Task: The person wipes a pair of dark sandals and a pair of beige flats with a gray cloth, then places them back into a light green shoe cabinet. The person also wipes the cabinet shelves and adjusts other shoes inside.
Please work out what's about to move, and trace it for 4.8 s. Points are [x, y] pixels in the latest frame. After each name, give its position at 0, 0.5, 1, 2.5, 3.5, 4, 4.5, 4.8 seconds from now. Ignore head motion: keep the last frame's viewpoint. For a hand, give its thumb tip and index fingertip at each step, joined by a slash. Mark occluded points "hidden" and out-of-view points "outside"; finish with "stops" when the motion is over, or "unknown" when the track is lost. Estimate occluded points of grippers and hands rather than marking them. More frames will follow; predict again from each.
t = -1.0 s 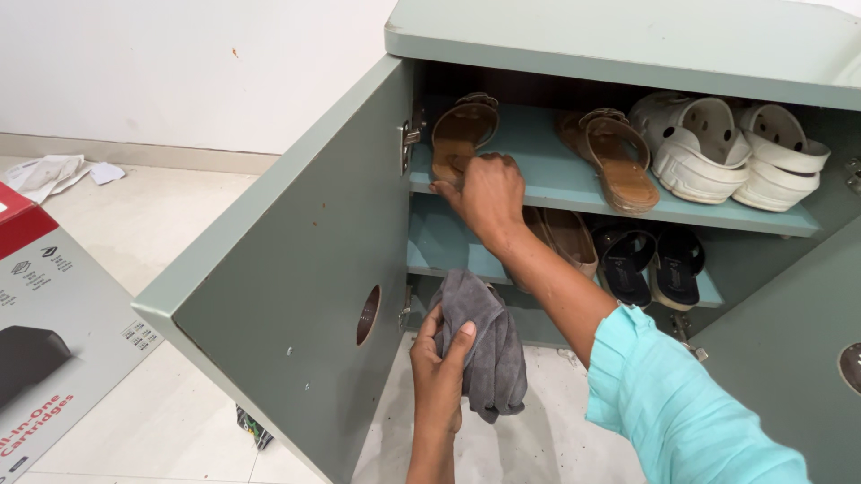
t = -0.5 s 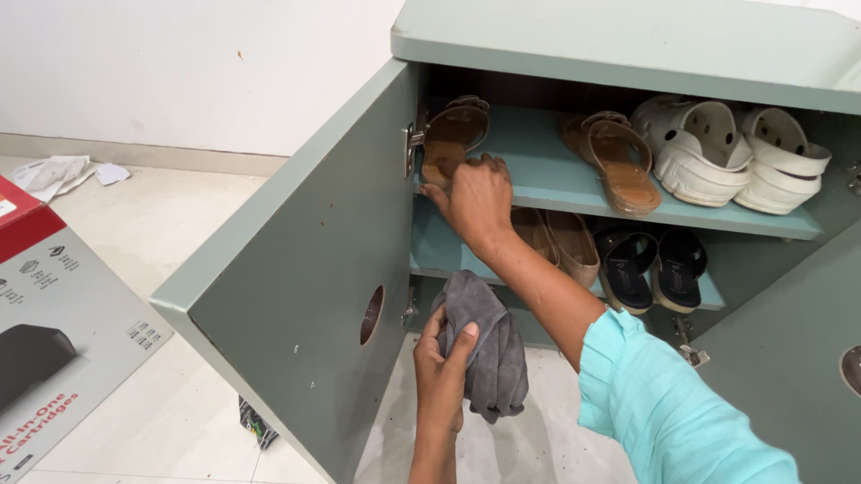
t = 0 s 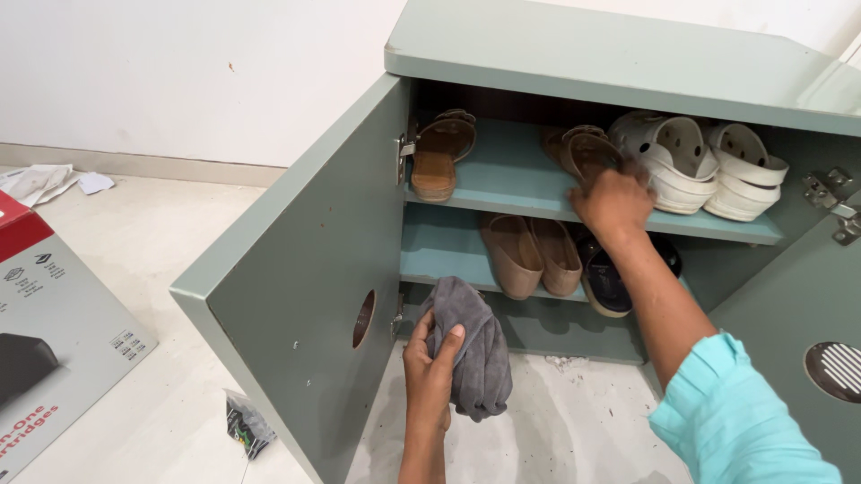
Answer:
gray cloth: [474, 347] [477, 348] [473, 350] [552, 434] [595, 440] stops
brown sandal: [592, 157] [568, 161] [505, 156] stops
white clog: [667, 161] [667, 161] [667, 161] [667, 161] [676, 170] [659, 161] [607, 157] [593, 155]
white clog: [740, 172] [740, 172] [740, 172] [752, 163] [749, 177] [768, 175] stops
left hand: [458, 327]/[445, 306] [462, 328]/[447, 309] [459, 328]/[445, 308] [550, 397]/[531, 376] [679, 242]/[669, 185] [646, 215]/[661, 172] [591, 207]/[602, 171] [572, 205]/[581, 174]
right hand: [566, 195]/[589, 180] [546, 207]/[571, 206] [479, 199]/[507, 192] [665, 217]/[686, 172] [720, 207]/[741, 155] [685, 213]/[684, 176] [626, 208]/[623, 177] [602, 207]/[601, 176]

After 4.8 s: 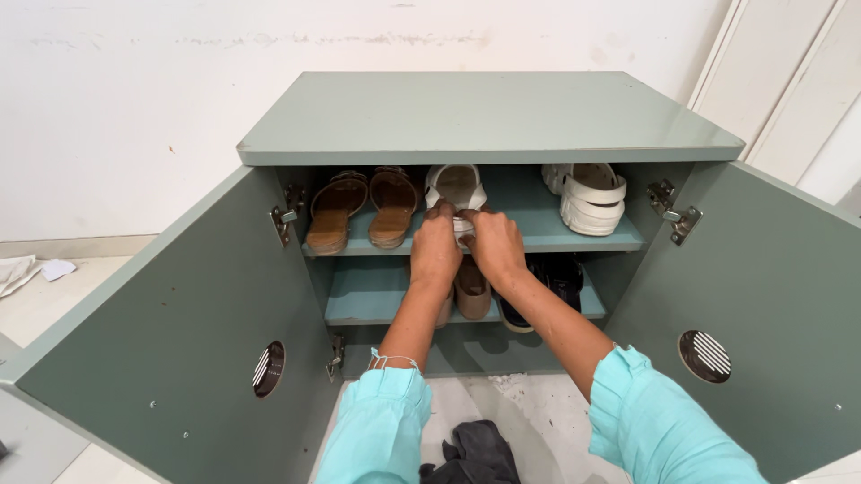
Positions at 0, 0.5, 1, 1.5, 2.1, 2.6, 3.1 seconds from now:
white clog: [589, 198] [582, 198] [554, 196] [516, 197] [510, 203] stops
left hand: [447, 240]/[450, 212] [472, 238]/[483, 202] [510, 252]/[509, 214] [505, 263]/[500, 223] [496, 274]/[504, 246] [437, 323]/[434, 291] [417, 314]/[421, 306]
right hand: [466, 239]/[461, 213] [569, 213]/[589, 174] [548, 225]/[565, 189] [510, 225]/[525, 194] [525, 224]/[538, 188] [466, 301]/[460, 289] [439, 313]/[430, 296]

